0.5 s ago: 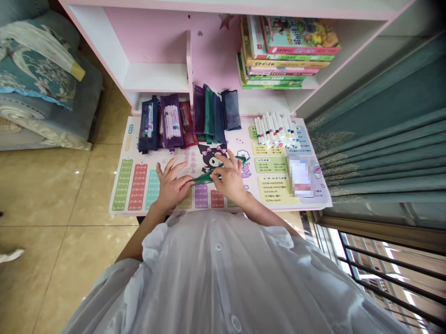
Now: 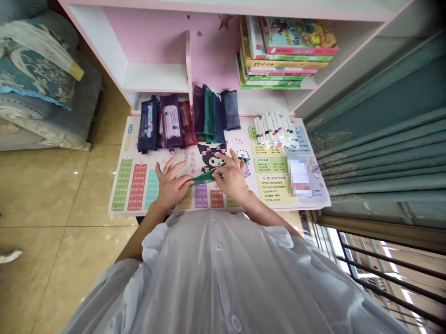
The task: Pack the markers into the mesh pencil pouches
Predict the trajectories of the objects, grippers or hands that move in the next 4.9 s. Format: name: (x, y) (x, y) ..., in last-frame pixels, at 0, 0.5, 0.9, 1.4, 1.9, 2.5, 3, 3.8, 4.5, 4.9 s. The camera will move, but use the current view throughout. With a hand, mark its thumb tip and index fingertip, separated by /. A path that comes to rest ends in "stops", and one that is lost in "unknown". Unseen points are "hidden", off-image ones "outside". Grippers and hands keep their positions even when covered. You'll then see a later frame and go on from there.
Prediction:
right hand: (215, 174)/(215, 179) (219, 173)/(218, 178) (222, 171)/(222, 177) (226, 169)/(225, 175) (229, 168)/(229, 173) (233, 167)/(232, 172) (237, 166)/(236, 170) (243, 166)/(241, 169) (247, 163)/(245, 167) (236, 170)/(238, 177)

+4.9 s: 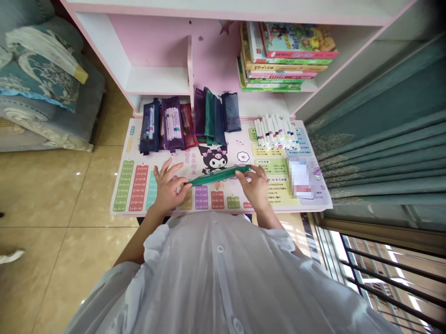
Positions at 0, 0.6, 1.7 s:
green mesh pencil pouch: (220, 175) (226, 176) (206, 176)
left hand: (190, 182)/(187, 185) (226, 203)/(220, 206) (199, 180)/(198, 180)
right hand: (236, 171)/(239, 178) (228, 184)/(226, 192) (213, 177)/(214, 182)

